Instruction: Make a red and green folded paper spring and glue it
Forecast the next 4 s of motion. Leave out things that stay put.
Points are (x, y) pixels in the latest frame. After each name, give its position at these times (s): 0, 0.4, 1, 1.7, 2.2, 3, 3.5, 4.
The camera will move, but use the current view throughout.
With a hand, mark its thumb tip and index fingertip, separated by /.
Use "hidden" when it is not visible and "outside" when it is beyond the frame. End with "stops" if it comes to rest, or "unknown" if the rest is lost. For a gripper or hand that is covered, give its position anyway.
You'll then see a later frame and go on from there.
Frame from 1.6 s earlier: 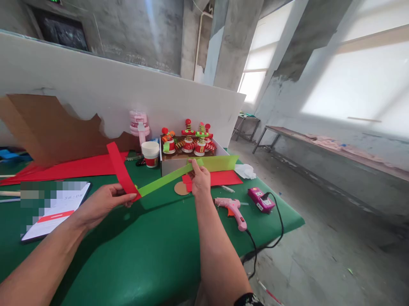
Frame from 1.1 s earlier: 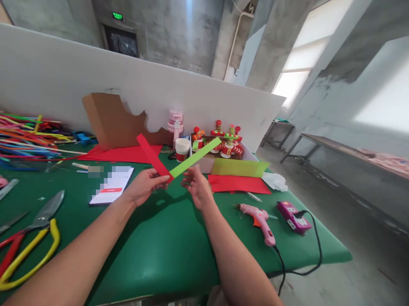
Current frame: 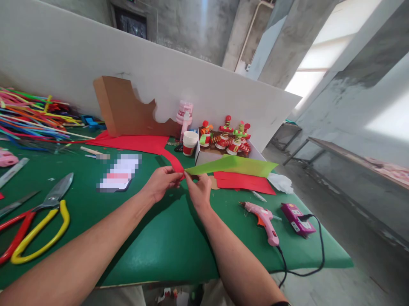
left hand: (187, 174)/(182, 174) (182, 175)/(180, 173) (185, 175)/(182, 175) (185, 167)/(181, 172) (185, 168)/(180, 173) (184, 166)/(181, 171) (187, 172)/(182, 178) (182, 168)/(179, 176)

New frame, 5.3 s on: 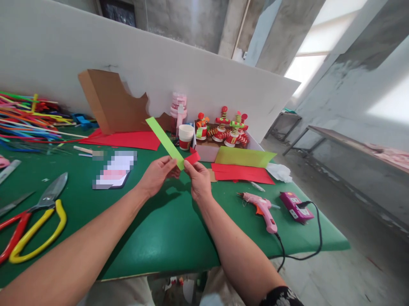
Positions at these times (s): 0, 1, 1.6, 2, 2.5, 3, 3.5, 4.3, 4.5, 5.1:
left hand: (181, 159)/(179, 166) (180, 163)/(175, 165) (181, 165)/(176, 168) (184, 165)/(177, 169) (183, 168)/(179, 169) (183, 170)/(183, 160) (180, 162)/(176, 165) (180, 160)/(176, 166) (184, 166)/(180, 169) (185, 170)/(179, 172)

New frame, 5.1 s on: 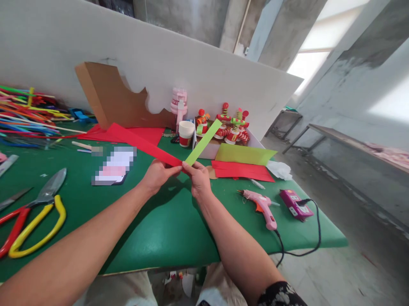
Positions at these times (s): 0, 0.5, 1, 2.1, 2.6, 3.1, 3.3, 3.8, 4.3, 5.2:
red and green paper strips folded together: (185, 164) (180, 158) (183, 161) (189, 161) (192, 157) (182, 160) (183, 159) (179, 159) (181, 162) (179, 163)
left hand: (185, 166)/(179, 169) (180, 160)/(176, 160) (183, 162)/(179, 162) (136, 131)/(126, 134) (183, 161)/(181, 157) (184, 162)/(181, 164) (187, 163)/(184, 163) (182, 159)/(178, 161) (184, 164)/(179, 164) (179, 168)/(180, 165)
right hand: (181, 161)/(183, 164) (176, 162)/(178, 168) (182, 160)/(185, 165) (187, 159)/(191, 165) (192, 154)/(196, 162) (182, 159)/(185, 163) (184, 158)/(186, 162) (181, 164)/(183, 163) (183, 162)/(184, 163) (180, 160)/(180, 163)

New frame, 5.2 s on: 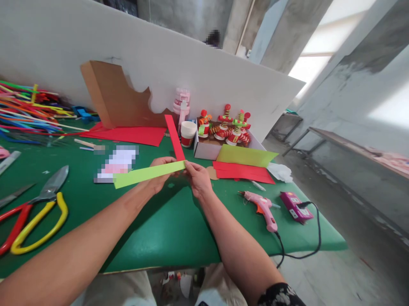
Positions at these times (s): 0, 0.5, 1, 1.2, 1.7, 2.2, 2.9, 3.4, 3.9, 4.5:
red and green paper strips folded together: (181, 163) (189, 159) (185, 158) (185, 158) (186, 162) (185, 159) (184, 161) (185, 161) (184, 163) (186, 166)
left hand: (181, 168)/(182, 165) (192, 168)/(188, 162) (188, 162)/(181, 167) (186, 163)/(181, 164) (189, 167)/(182, 167) (189, 166)/(184, 168) (186, 164)/(181, 163) (185, 165)/(182, 166) (190, 166)/(185, 166) (189, 168)/(183, 168)
right hand: (183, 160)/(182, 163) (191, 156)/(189, 157) (185, 158)/(186, 159) (184, 157)/(185, 160) (184, 159)/(185, 161) (186, 158)/(186, 160) (185, 160)/(186, 162) (180, 164)/(184, 166) (185, 161)/(185, 163) (198, 154)/(198, 159)

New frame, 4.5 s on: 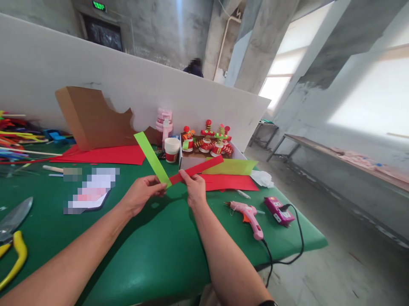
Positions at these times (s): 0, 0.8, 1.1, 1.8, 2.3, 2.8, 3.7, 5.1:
red and green paper strips folded together: (169, 183) (162, 181) (157, 176) (164, 181) (162, 182) (163, 181) (169, 177) (168, 178)
left hand: (171, 184)/(166, 185) (162, 184)/(159, 183) (158, 177)/(154, 176) (167, 183)/(162, 183) (165, 183)/(163, 183) (165, 184)/(162, 184) (170, 178)/(164, 184) (169, 181)/(164, 187)
right hand: (180, 169)/(181, 174) (212, 159)/(210, 161) (213, 161)/(207, 165) (166, 180)/(168, 183) (164, 177)/(165, 183) (165, 177)/(162, 181) (168, 173)/(169, 176) (165, 177)/(169, 184)

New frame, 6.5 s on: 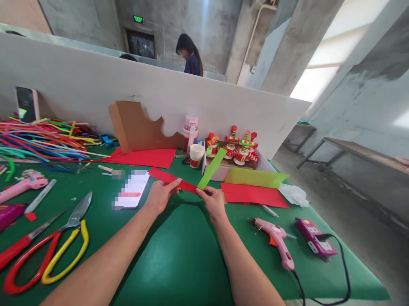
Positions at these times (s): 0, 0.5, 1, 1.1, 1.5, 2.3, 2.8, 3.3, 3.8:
red and green paper strips folded together: (199, 189) (202, 187) (202, 187) (195, 188) (194, 189) (192, 191) (190, 192) (197, 188) (194, 187)
left hand: (184, 179)/(179, 182) (163, 167)/(159, 166) (191, 184)/(188, 184) (198, 191)/(195, 191) (195, 189)/(192, 191) (193, 193)/(186, 194) (191, 196)/(191, 194) (199, 197)/(196, 192) (193, 190)/(189, 194)
right hand: (195, 187)/(200, 196) (199, 187)/(204, 195) (198, 185)/(201, 190) (193, 188)/(195, 193) (194, 186)/(196, 192) (190, 189)/(192, 193) (191, 188)/(190, 191) (199, 184)/(196, 187) (193, 186)/(193, 189)

